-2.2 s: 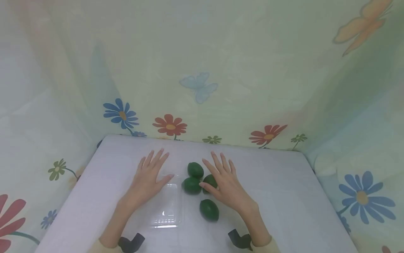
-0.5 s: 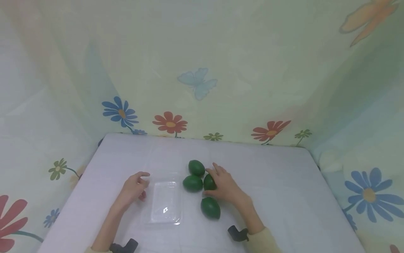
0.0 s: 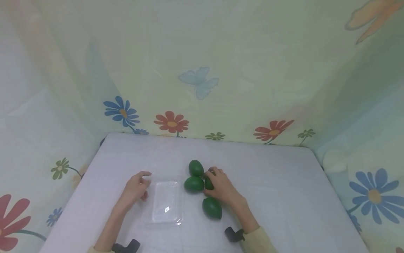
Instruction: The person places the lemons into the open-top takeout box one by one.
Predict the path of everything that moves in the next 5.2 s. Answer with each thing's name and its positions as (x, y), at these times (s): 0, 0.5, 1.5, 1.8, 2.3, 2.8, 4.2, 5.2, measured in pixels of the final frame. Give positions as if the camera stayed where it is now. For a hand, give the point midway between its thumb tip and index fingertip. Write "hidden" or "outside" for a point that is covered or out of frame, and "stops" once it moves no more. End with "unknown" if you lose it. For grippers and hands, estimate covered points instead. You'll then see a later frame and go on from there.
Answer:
green lemon: (210, 182) (211, 182) (178, 182) (167, 189) (163, 192) stops
right hand: (212, 184) (213, 185) (181, 185) (170, 193) (167, 198) (168, 196) (208, 210) (208, 211)

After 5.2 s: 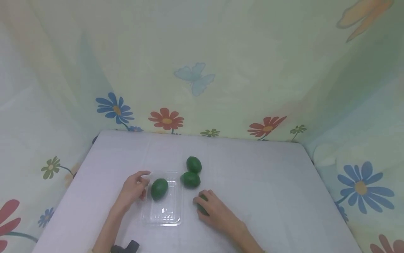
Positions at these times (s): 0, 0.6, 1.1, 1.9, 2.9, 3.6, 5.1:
green lemon: (203, 204) (196, 201) (174, 202) (156, 212) stops
green lemon: (190, 180) (190, 180) (190, 180) (190, 180) (190, 180) (190, 182) (191, 190)
right hand: (204, 207) (196, 204) (173, 207) (155, 218) (186, 187) (193, 183) (194, 191)

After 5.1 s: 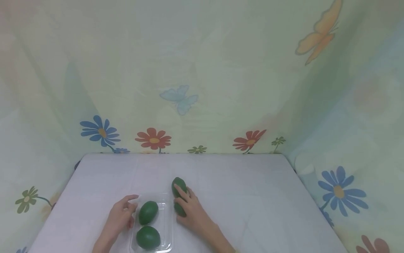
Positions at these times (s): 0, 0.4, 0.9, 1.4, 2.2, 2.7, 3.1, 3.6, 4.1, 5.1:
green lemon: (181, 207) (185, 210) (178, 201) (157, 211) (154, 218) (154, 219) (158, 218) stops
right hand: (185, 209) (187, 211) (178, 203) (159, 213) (154, 219) (153, 222) (163, 217) (184, 194) (179, 194) (183, 187)

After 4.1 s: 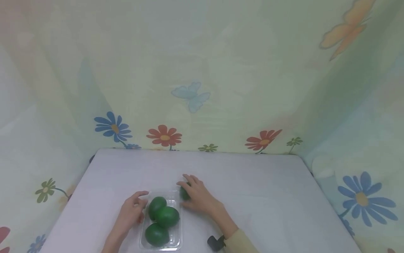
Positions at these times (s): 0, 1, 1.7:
green lemon: (186, 192) (191, 185) (169, 196)
right hand: (188, 193) (192, 186) (169, 194)

